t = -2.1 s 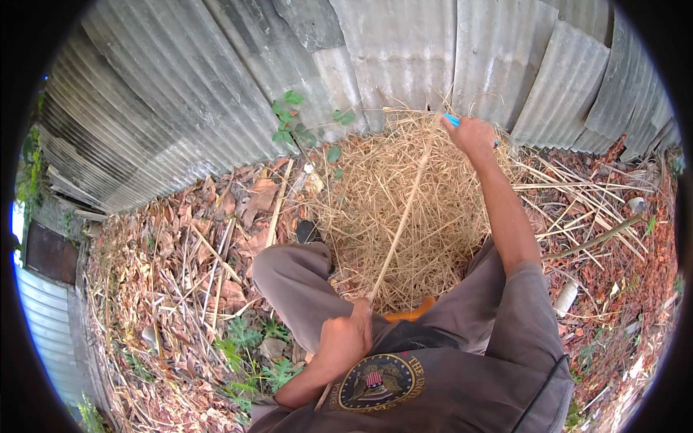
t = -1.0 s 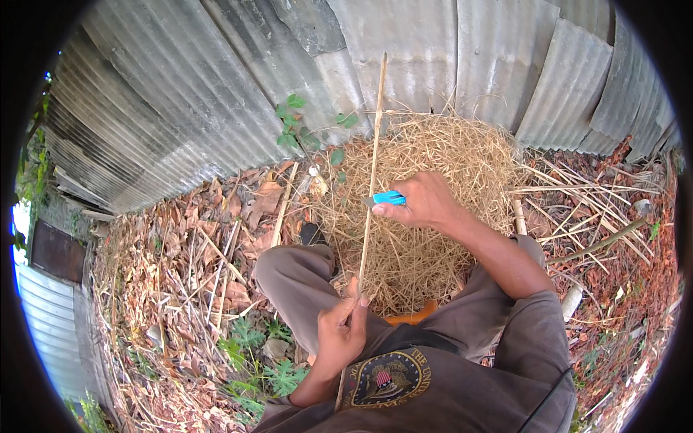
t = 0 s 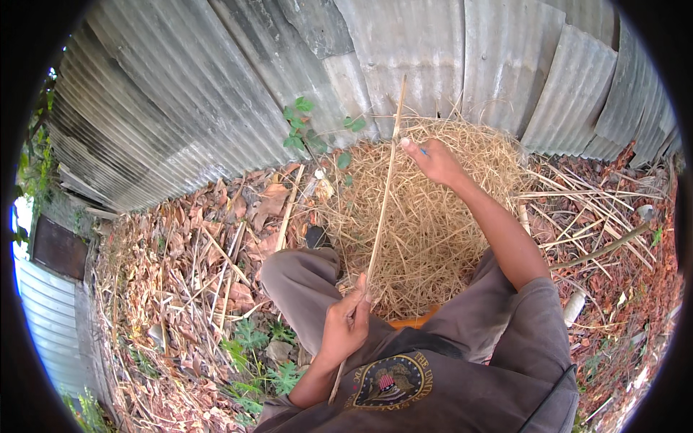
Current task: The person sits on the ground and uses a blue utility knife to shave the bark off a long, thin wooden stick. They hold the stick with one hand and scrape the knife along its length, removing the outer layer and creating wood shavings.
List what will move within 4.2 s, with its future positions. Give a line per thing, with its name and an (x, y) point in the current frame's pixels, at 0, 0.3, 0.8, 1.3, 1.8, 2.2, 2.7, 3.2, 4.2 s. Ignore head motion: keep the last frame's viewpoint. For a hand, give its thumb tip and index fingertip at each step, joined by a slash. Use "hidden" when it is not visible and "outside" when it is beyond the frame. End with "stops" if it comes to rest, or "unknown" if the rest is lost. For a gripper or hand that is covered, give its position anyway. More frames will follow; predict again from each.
long thin wooden stick: (378, 238) (380, 235) (387, 249) (377, 239) (359, 255) (377, 242) (381, 220) (378, 224) (346, 284)
blue utility knife: (424, 150) (423, 162) (439, 164) (459, 134) (439, 144) (426, 143) (429, 146) (424, 175) (410, 187)
left hand: (370, 300)/(366, 277) (369, 300)/(367, 279) (357, 313)/(358, 296) (354, 319)/(356, 304) (350, 318)/(352, 303) (358, 322)/(360, 307) (364, 242)/(355, 214) (383, 194)/(398, 196) (374, 250)/(373, 242)
right hand: (403, 147)/(426, 165) (402, 158)/(429, 175) (426, 173)/(445, 156) (438, 133)/(439, 137) (428, 120)/(422, 141) (407, 142)/(420, 162) (411, 131)/(403, 151) (397, 184)/(430, 183) (399, 201)/(425, 182)

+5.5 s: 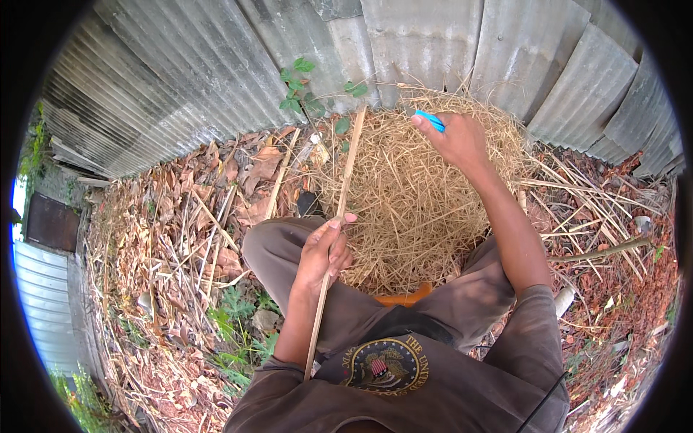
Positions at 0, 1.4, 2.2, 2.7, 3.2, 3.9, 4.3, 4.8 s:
long thin wooden stick: (335, 240) (372, 250) (368, 249) (373, 243) (378, 254) (375, 244) (381, 251) (384, 256)
blue utility knife: (437, 124) (424, 148) (437, 135) (423, 167) (431, 145) (429, 180) (439, 151) (438, 149)
left hand: (339, 224)/(356, 223) (373, 234)/(388, 242) (371, 247)/(376, 253) (368, 243)/(384, 256) (379, 253)/(387, 266) (370, 240)/(381, 259) (376, 249)/(386, 266) (375, 255)/(386, 270)
right hand: (416, 122)/(444, 139) (408, 165)/(429, 144) (425, 158)/(457, 134) (399, 172)/(430, 178) (418, 171)/(444, 146) (413, 156)/(439, 183) (417, 162)/(448, 150) (415, 160)/(447, 151)

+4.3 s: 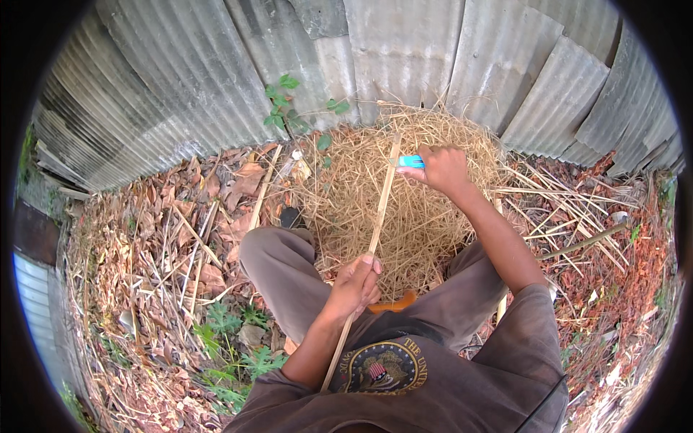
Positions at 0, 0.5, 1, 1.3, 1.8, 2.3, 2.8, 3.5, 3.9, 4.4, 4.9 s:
long thin wooden stick: (370, 255) (373, 260) (367, 259) (363, 262) (389, 272) (351, 253) (355, 254) (345, 256) (346, 255) (346, 262) (342, 257)
blue utility knife: (419, 162) (418, 161) (409, 161) (403, 162) (467, 130) (395, 209) (389, 198) (384, 208) (383, 201) (432, 139) (371, 221)
left hand: (365, 254)/(376, 270) (365, 259)/(376, 273) (358, 262)/(369, 276) (360, 262)/(371, 277) (368, 289)/(380, 306) (340, 260)/(365, 264) (357, 272)/(362, 262) (345, 273)/(347, 266) (347, 275)/(344, 266) (342, 275)/(359, 271) (344, 266)/(345, 255)
right hand: (399, 172)/(427, 162) (398, 171)/(426, 162) (389, 173)/(411, 166) (391, 159)/(408, 174) (446, 117)/(456, 137) (371, 223)/(401, 212) (368, 209)/(399, 199) (361, 224)/(390, 216) (361, 218)/(390, 205) (412, 129)/(432, 156) (352, 241)/(383, 221)

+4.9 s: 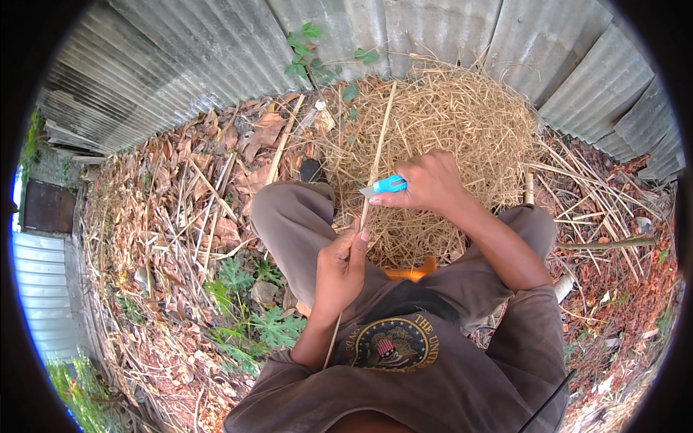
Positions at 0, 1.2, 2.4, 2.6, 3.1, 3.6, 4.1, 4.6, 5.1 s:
long thin wooden stick: (364, 222) (373, 215) (367, 225) (383, 238) (366, 226) (371, 219) (375, 227) (363, 221) (371, 223)
blue utility knife: (398, 183) (413, 166) (408, 173) (431, 127) (429, 141) (412, 161) (431, 117) (422, 166) (416, 155)
left hand: (365, 232)/(368, 219) (370, 231)/(385, 224) (365, 243)/(378, 237) (374, 251)/(388, 248) (361, 246)/(375, 237) (372, 242)/(376, 230) (373, 256)/(384, 248) (347, 237)/(372, 244) (356, 241)/(379, 253)
right hand: (377, 204)/(412, 184) (387, 184)/(422, 174) (383, 187)/(420, 181) (402, 134)/(435, 147) (406, 136)/(435, 154) (386, 179)/(421, 168) (411, 115)/(444, 125) (395, 174)/(425, 174) (389, 178)/(424, 165)

